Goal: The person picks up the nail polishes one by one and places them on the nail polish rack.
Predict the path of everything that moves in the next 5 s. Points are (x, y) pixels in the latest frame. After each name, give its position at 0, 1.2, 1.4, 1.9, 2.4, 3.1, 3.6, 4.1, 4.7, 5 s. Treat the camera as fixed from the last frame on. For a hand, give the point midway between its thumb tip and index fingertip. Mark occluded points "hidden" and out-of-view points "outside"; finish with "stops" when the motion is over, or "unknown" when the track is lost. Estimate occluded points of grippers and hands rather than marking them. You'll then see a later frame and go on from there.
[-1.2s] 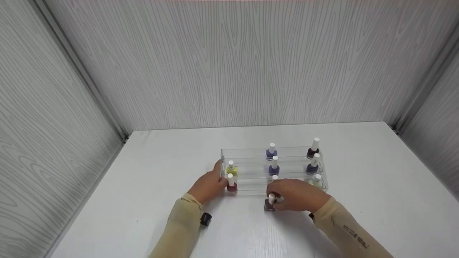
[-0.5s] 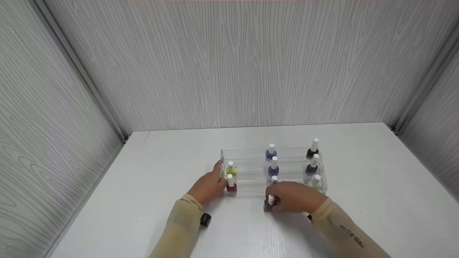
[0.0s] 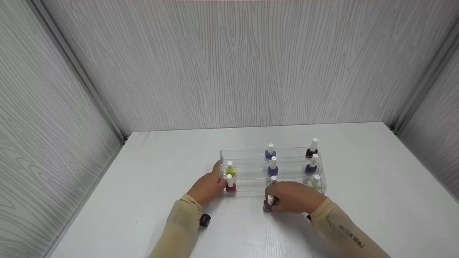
gray-purple nail polish bottle with white cap: (268, 204) (260, 177) (260, 178) (260, 178) (260, 173) (260, 172) (261, 171) (260, 174) (250, 153) (237, 147)
right hand: (269, 202) (256, 170) (256, 172) (256, 172) (257, 167) (257, 166) (260, 170) (258, 171) (247, 153) (235, 145)

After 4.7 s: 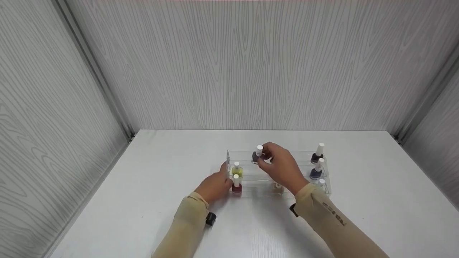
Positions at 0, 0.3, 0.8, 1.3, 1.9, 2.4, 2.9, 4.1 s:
gray-purple nail polish bottle with white cap: (257, 155) (245, 148) (238, 151) (236, 156) stops
right hand: (254, 154) (243, 146) (236, 150) (235, 153) (289, 142) (328, 163) (324, 169) (324, 174)

